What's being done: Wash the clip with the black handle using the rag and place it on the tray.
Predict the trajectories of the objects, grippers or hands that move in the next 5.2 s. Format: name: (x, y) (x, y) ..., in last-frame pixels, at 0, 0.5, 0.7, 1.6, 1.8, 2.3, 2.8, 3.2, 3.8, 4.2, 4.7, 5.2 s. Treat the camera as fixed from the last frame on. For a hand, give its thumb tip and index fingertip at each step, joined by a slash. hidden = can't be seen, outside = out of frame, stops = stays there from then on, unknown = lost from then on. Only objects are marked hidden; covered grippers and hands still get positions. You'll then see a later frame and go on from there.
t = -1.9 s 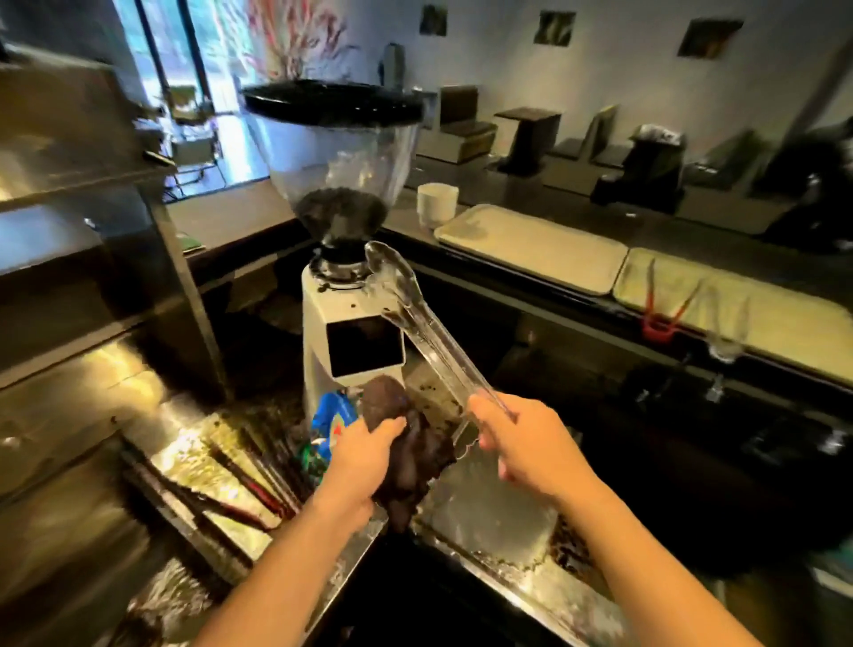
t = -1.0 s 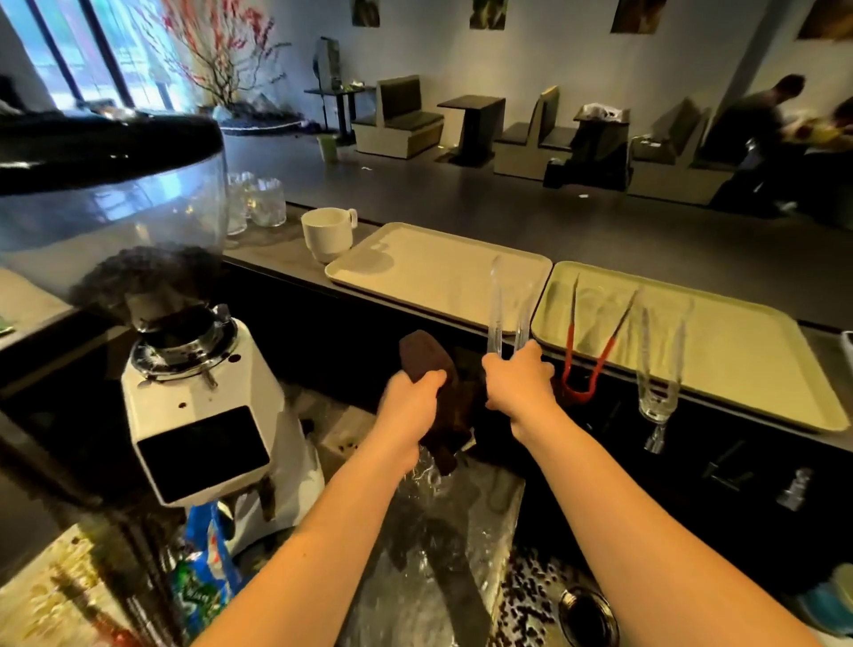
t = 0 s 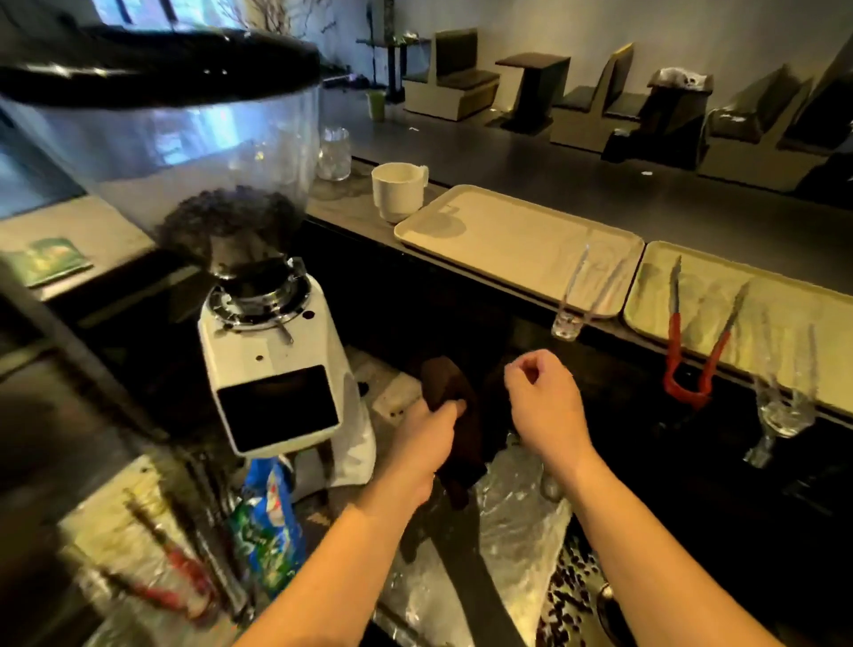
dark brown rag: (460, 427) (224, 618) (142, 644) outside outside outside outside outside outside outside outside outside
metal tongs with perforated tips: hidden hidden (162, 549) (192, 511) (164, 524) outside outside outside outside outside outside outside
left hand: (464, 401)/(467, 399) (211, 588)/(222, 590) (127, 621)/(135, 613) (90, 627)/(93, 617) outside outside outside outside outside outside outside outside
right hand: (511, 361)/(508, 372) (257, 527)/(258, 537) (198, 557)/(198, 565) (209, 548)/(229, 552) (185, 559)/(211, 550) outside outside outside outside outside outside outside

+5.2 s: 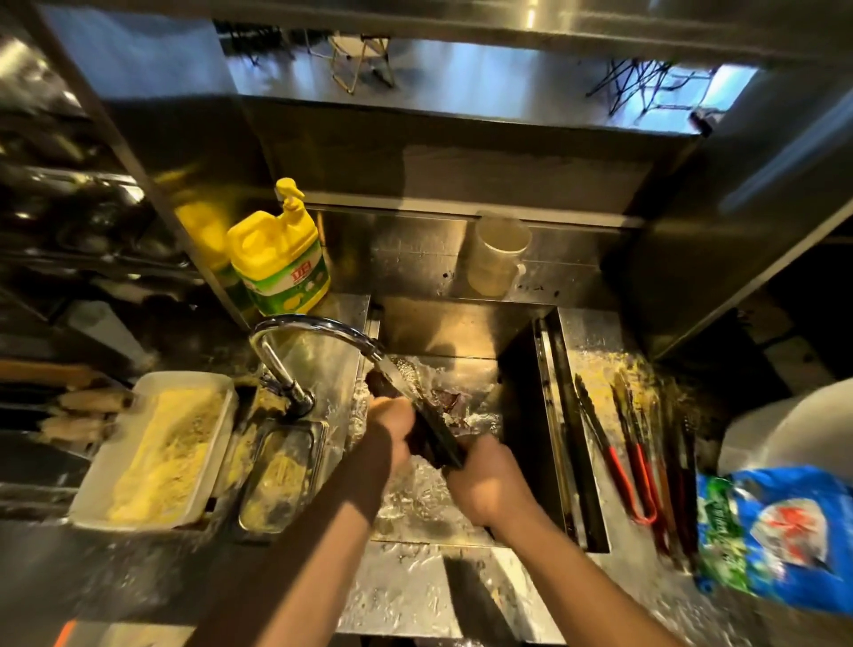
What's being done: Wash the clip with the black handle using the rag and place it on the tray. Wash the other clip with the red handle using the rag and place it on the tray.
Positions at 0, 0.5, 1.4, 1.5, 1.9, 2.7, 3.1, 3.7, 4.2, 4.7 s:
dark brown rag: (426, 420) (424, 412) (600, 467) (671, 487) outside outside outside outside outside (576, 493)
metal tongs with perforated tips: (429, 420) (437, 418) (706, 442) (803, 476) outside outside outside outside outside hidden
left hand: (403, 408)/(413, 404) (406, 385)/(407, 386) (611, 443)/(602, 439) (683, 464)/(678, 461) outside outside outside outside outside (580, 476)/(578, 475)
right hand: (456, 478)/(449, 470) (464, 476)/(455, 456) (733, 526)/(725, 487) (832, 571)/(810, 518) outside outside outside outside outside (679, 486)/(674, 498)

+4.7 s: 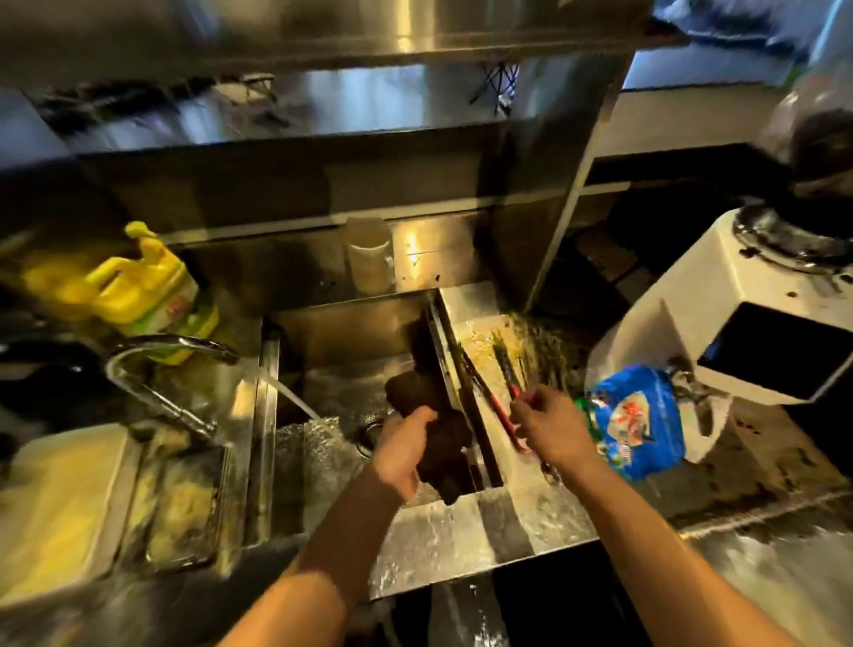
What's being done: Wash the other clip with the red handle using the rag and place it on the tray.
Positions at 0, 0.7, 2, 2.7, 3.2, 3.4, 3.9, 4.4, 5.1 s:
dark brown rag: (437, 434) (463, 419) (306, 404) (304, 410) (308, 398) (312, 396) (302, 400) (310, 406) (322, 398)
red-handled metal tongs: (500, 394) (504, 379) (319, 398) (307, 403) (308, 395) (305, 393) (339, 379) (320, 394) (327, 386)
left hand: (435, 417)/(440, 419) (462, 407)/(462, 405) (300, 367)/(323, 374) (303, 384)/(306, 387) (303, 377)/(305, 376) (307, 378)/(316, 375) (274, 371)/(309, 379) (309, 386)/(319, 388) (311, 383)/(318, 378)
right hand: (514, 403)/(514, 414) (508, 412)/(523, 409) (325, 436)/(328, 448) (309, 443)/(310, 445) (316, 439)/(320, 441) (312, 438)/(321, 443) (328, 413)/(359, 392) (335, 433)/(329, 429) (329, 428)/(332, 433)

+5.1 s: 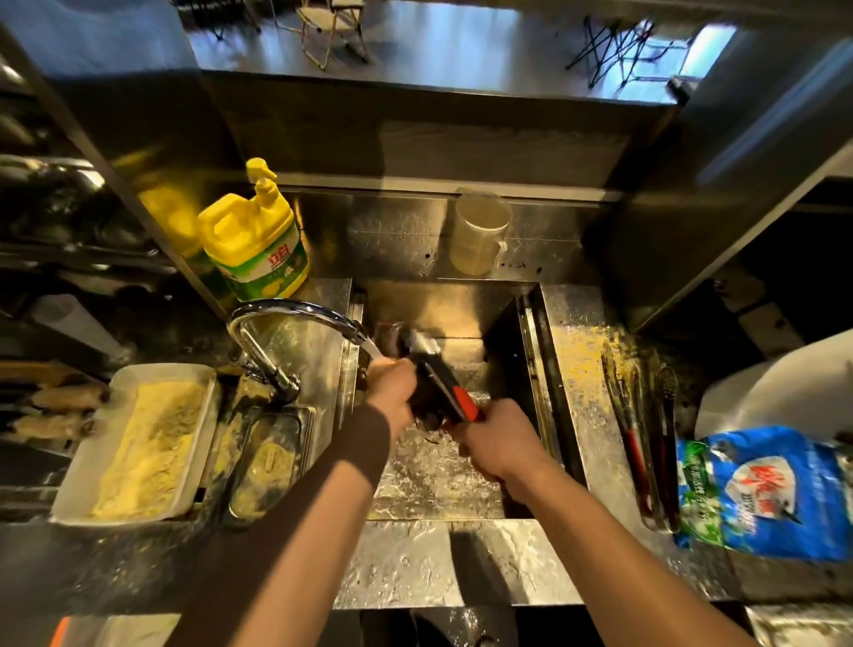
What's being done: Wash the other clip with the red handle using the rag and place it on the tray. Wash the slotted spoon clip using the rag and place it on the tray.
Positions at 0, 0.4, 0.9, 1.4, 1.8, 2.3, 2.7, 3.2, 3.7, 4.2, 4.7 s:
dark brown rag: (421, 387) (420, 395) (417, 407) (460, 429) (641, 490) outside outside outside outside outside (843, 614)
red-handled metal tongs: (446, 384) (443, 391) (496, 398) (543, 392) (773, 491) outside outside outside outside outside outside
left hand: (414, 370)/(418, 363) (410, 379)/(413, 367) (409, 370)/(418, 380) (467, 405)/(466, 407) (653, 473)/(654, 464) outside outside outside outside outside (851, 598)/outside
right hand: (445, 432)/(449, 439) (447, 430)/(453, 439) (500, 446)/(496, 455) (547, 426)/(557, 436) (777, 553)/(795, 588) outside outside outside outside outside outside

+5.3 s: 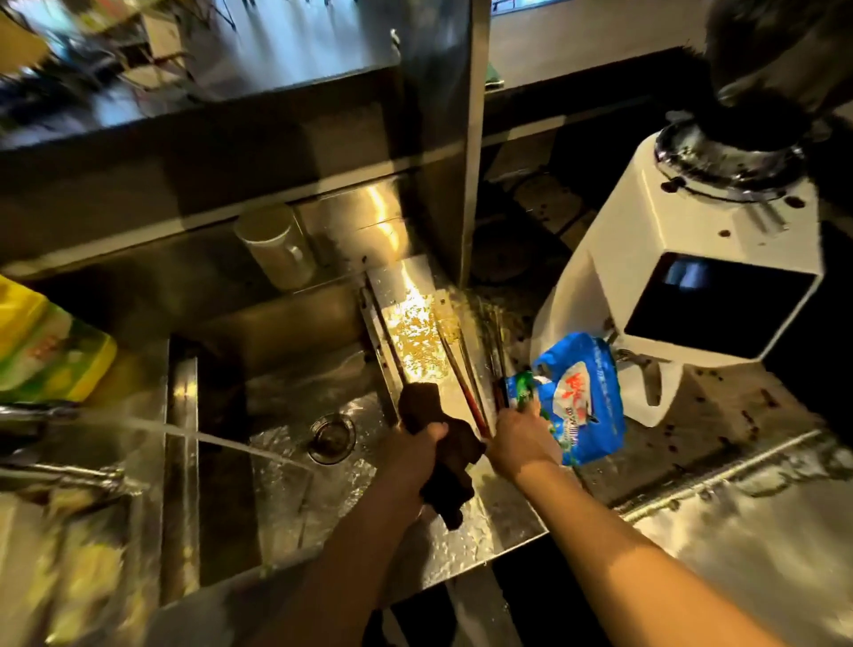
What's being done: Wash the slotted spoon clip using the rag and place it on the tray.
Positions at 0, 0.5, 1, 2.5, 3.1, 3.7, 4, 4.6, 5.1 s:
dark brown rag: (444, 451) (416, 438) (199, 472) (194, 459) (208, 464) (180, 453) (187, 463) (224, 452) (231, 452)
metal slotted spoon tongs: (496, 367) (499, 359) (281, 440) (183, 470) (177, 484) (213, 450) (184, 448) (167, 463) (170, 451)
left hand: (445, 426)/(441, 423) (411, 416)/(410, 417) (172, 445)/(214, 442) (192, 433)/(206, 426) (198, 442)/(209, 433) (125, 436)/(190, 419) (167, 426)/(197, 425) (202, 434)/(211, 422) (195, 429)/(195, 425)
right hand: (484, 434)/(504, 421) (497, 397)/(514, 402) (284, 504)/(283, 507) (204, 528)/(206, 526) (194, 547)/(199, 554) (203, 497)/(245, 480) (216, 523)/(208, 486) (214, 511)/(206, 514) (215, 505)/(209, 510)

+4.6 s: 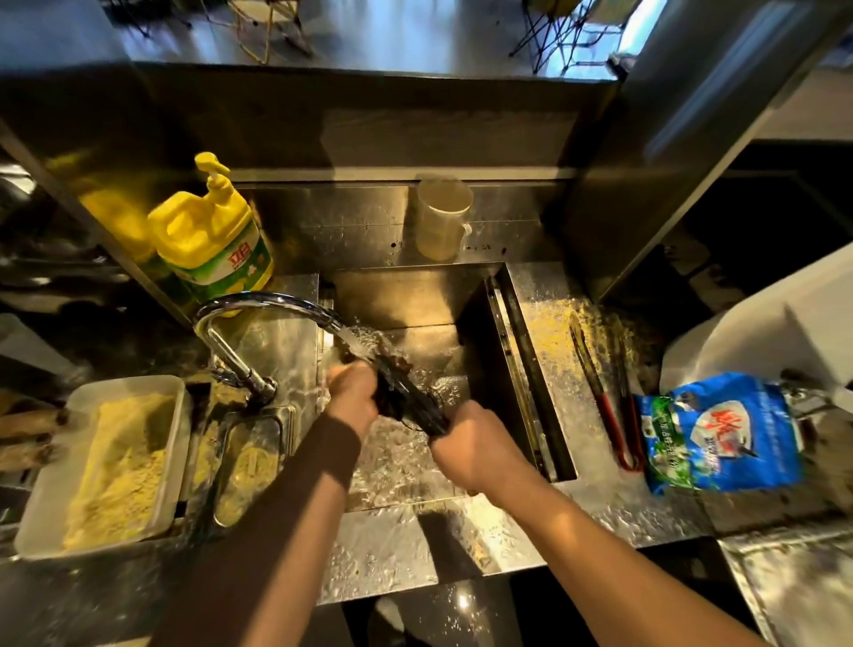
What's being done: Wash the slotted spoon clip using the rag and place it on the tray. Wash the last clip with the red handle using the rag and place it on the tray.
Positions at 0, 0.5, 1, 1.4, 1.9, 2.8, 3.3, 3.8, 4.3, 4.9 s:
dark brown rag: (389, 394) (406, 395) (382, 386) (424, 392) (595, 388) outside outside outside outside (706, 506)
metal slotted spoon tongs: (407, 391) (411, 381) (477, 374) (539, 345) (814, 365) hidden hidden hidden hidden hidden
left hand: (375, 372)/(380, 363) (376, 366)/(381, 363) (375, 352)/(362, 361) (420, 358)/(411, 359) (615, 358)/(596, 348) outside outside outside outside (724, 485)/(702, 479)
right hand: (443, 443)/(441, 444) (441, 439)/(441, 441) (510, 439)/(508, 442) (559, 413)/(551, 415) (808, 473)/(789, 459) unknown

